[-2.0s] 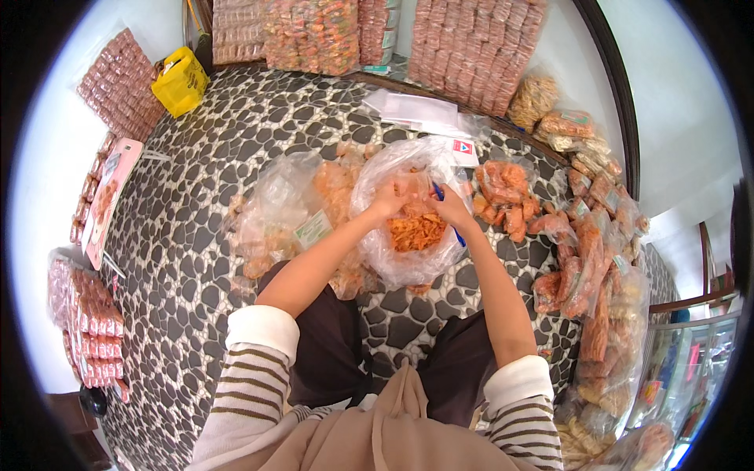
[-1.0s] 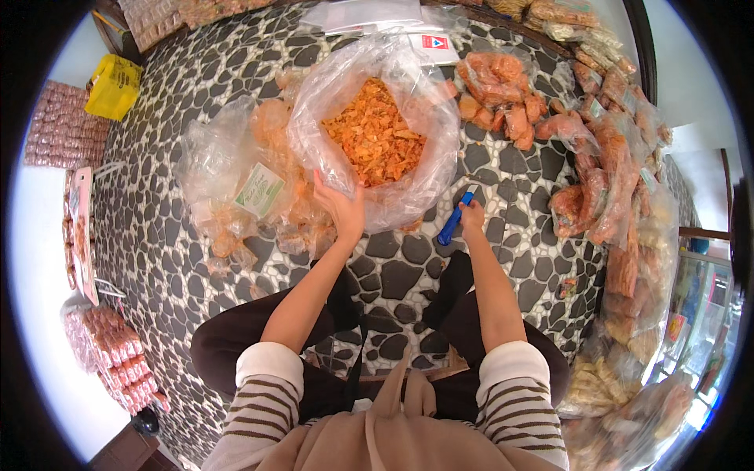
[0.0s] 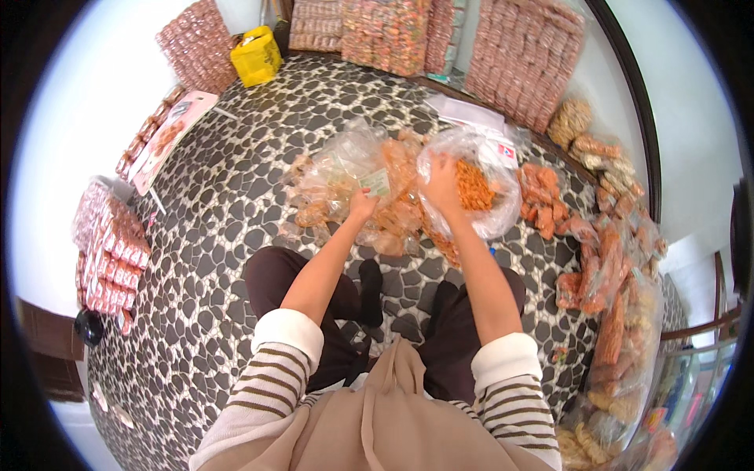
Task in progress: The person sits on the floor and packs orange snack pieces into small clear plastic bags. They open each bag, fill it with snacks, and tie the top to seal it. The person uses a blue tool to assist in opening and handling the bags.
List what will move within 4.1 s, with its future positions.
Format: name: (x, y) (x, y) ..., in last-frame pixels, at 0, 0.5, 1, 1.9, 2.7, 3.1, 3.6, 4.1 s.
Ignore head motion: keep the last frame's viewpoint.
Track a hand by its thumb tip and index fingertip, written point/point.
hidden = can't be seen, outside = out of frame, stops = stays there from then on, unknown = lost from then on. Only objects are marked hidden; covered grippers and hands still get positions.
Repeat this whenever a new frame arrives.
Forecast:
clear plastic bag with green label: (365, 177) (367, 182) (367, 182) (369, 169) (369, 186) (365, 205) (367, 222) (372, 217)
bunch of orange-stained wrappers: (395, 230) (387, 241) (386, 236) (421, 204) (389, 169) (386, 172) (398, 175) (379, 223)
left hand: (379, 197)/(368, 189) (382, 272)/(373, 230) (388, 250)/(379, 229) (373, 131)/(354, 120) (371, 207)/(381, 172) (351, 200)/(349, 160) (357, 229)/(356, 194) (350, 225)/(351, 192)
right hand: (414, 178)/(431, 150) (393, 262)/(395, 217) (383, 246)/(388, 223) (417, 205)/(420, 196) (384, 164)/(379, 161) (379, 182)/(378, 175) (395, 171)/(397, 164) (372, 234)/(372, 231)

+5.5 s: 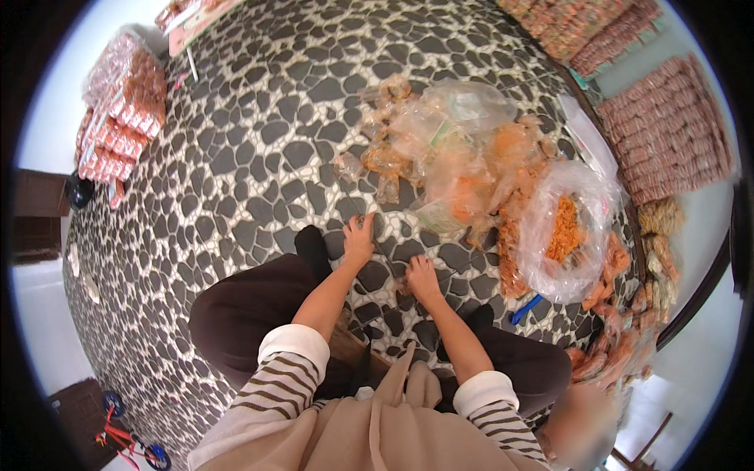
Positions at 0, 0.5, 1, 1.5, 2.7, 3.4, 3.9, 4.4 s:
clear plastic bag with green label: (455, 194) (455, 194) (455, 194) (455, 194) (454, 187) (424, 174) (427, 170) (394, 138)
clear plastic bag with green label: (434, 132) (434, 132) (434, 132) (434, 132) (434, 132) (434, 132) (440, 138) (448, 145)
bunch of orange-stained wrappers: (377, 167) (378, 170) (372, 165) (415, 175) (503, 166) (434, 169) hidden hidden
left hand: (371, 245)/(375, 218) (374, 168)/(377, 150) (380, 171)/(373, 161) (404, 152)/(393, 147) (469, 151)/(451, 117) (421, 188)/(432, 189) (408, 157)/(423, 153) (369, 119)/(379, 116)
right hand: (410, 280)/(409, 267) (384, 195)/(393, 155) (379, 172)/(378, 160) (410, 179)/(418, 153) (492, 164)/(494, 160) (432, 170)/(433, 167) (430, 159)/(435, 136) (466, 181)/(464, 163)

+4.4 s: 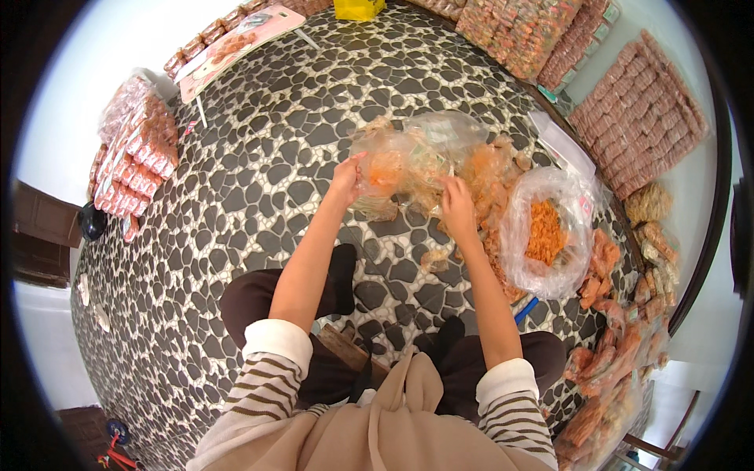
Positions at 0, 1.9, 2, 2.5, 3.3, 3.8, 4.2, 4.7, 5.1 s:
clear plastic bag with green label: (381, 171) (346, 172) (346, 172) (346, 172) (346, 172) (353, 175) (377, 159) (374, 201) (383, 214)
bunch of orange-stained wrappers: hidden (462, 216) (465, 216) (455, 264) (450, 213) (408, 156) (405, 105) (382, 198) (388, 210)
left hand: (357, 155)/(366, 152) (445, 227)/(442, 202) (443, 226)/(440, 200) (442, 272)/(450, 242) (440, 219)/(437, 203) (351, 162)/(338, 154) (374, 180)/(370, 163) (379, 208)/(371, 182) (380, 203)/(375, 181)
right hand: (444, 198)/(440, 183) (469, 211)/(473, 199) (475, 211)/(479, 199) (468, 269)/(472, 249) (446, 213)/(450, 201) (406, 160)/(409, 146) (398, 113)/(405, 104) (387, 202)/(382, 190) (393, 210)/(388, 204)

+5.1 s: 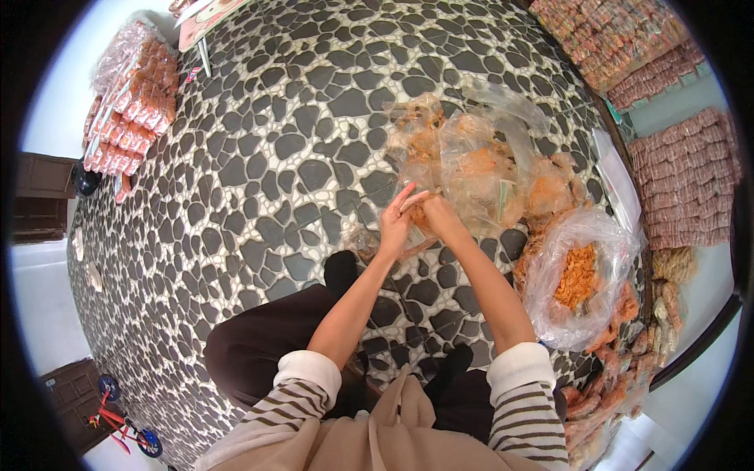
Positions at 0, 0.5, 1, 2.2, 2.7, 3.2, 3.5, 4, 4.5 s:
clear plastic bag with green label: (412, 218) (415, 213) (418, 214) (358, 186) (365, 183) (331, 171) (343, 161) stops
bunch of orange-stained wrappers: (417, 132) (417, 132) (417, 132) (417, 132) (417, 132) (417, 132) (421, 144) (424, 161) (440, 171)
left hand: (413, 212)/(411, 183) (397, 204)/(403, 201) (388, 198)/(409, 195) (326, 172)/(343, 169) (333, 171)/(343, 166) (378, 138)/(351, 117) (406, 152)/(427, 107) (422, 172)/(424, 156) (420, 128)/(427, 108)
right hand: (424, 216)/(421, 206) (412, 225)/(410, 214) (411, 227)/(407, 220) (387, 241)/(393, 234) (370, 250)/(385, 247) (425, 186)/(429, 175) (412, 189)/(431, 153) (416, 177)/(428, 146) (435, 175)/(442, 165)

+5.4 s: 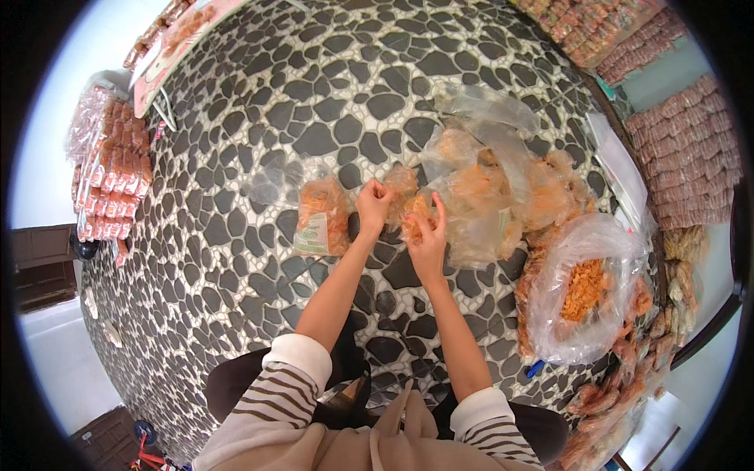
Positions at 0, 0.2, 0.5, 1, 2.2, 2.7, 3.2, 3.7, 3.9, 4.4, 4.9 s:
clear plastic bag with green label: (319, 213) (319, 213) (319, 213) (319, 213) (379, 192) (388, 207) (385, 205) (383, 207) (384, 206) (325, 207) (335, 198)
clear plastic bag with green label: (483, 212) (483, 212) (483, 212) (483, 212) (483, 212) (483, 212) (483, 212) (483, 212) (483, 212) (473, 214) (461, 208)
bunch of orange-stained wrappers: (416, 215) (420, 220) (447, 241) (480, 273) (386, 190) (394, 210) (387, 212) hidden hidden hidden hidden
bunch of orange-stained wrappers: hidden hidden hidden hidden hidden hidden hidden hidden (446, 153) (446, 153) (457, 183)
left hand: (394, 192)/(386, 195) (417, 218)/(418, 214) (447, 242)/(450, 235) (458, 274)/(458, 254) (358, 196)/(374, 189) (358, 206)/(375, 199) (356, 207)/(377, 200) (344, 210)/(362, 201) (346, 212)/(365, 203) (374, 181)/(333, 164) (450, 198)/(453, 174)
right hand: (410, 229)/(412, 209) (414, 238)/(418, 210) (438, 245)/(447, 225) (476, 277)/(488, 256) (383, 192)/(387, 178) (389, 220)/(387, 205) (391, 223)/(389, 208) (385, 230)/(381, 215) (386, 228)/(382, 211) (442, 201)/(458, 161) (455, 196)/(473, 159)

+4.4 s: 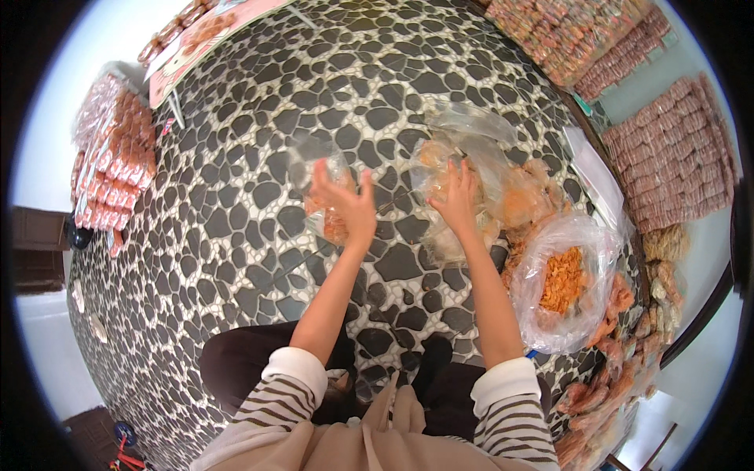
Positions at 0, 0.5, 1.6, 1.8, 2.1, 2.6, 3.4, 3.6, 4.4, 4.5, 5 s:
clear plastic bag with green label: (457, 212) (446, 212) (449, 202) (437, 182) (428, 174) (428, 174) (428, 174) (423, 174) (471, 209) (470, 220) (504, 241)
bunch of orange-stained wrappers: (434, 157) (443, 187) (497, 205) (485, 228) (506, 242) (470, 242) (501, 249) (494, 239) (497, 221) (489, 224) (519, 235)
left hand: (372, 176)/(339, 159) (436, 200)/(440, 179) (488, 212)/(489, 186) (475, 228)/(476, 218) (458, 226)/(454, 208) (441, 247)/(449, 226) (409, 208)/(397, 200) (402, 193)/(379, 179) (459, 223)/(453, 205) (461, 217)/(456, 201) (463, 190)/(456, 182)
right hand: (430, 199)/(444, 163) (441, 199)/(457, 166) (501, 211)/(504, 199) (481, 245)/(494, 224) (499, 244)/(510, 236) (466, 241)/(475, 235) (493, 244)/(504, 240) (485, 235)/(495, 230) (481, 219)/(494, 209) (473, 227)/(487, 213) (502, 231)/(514, 224)

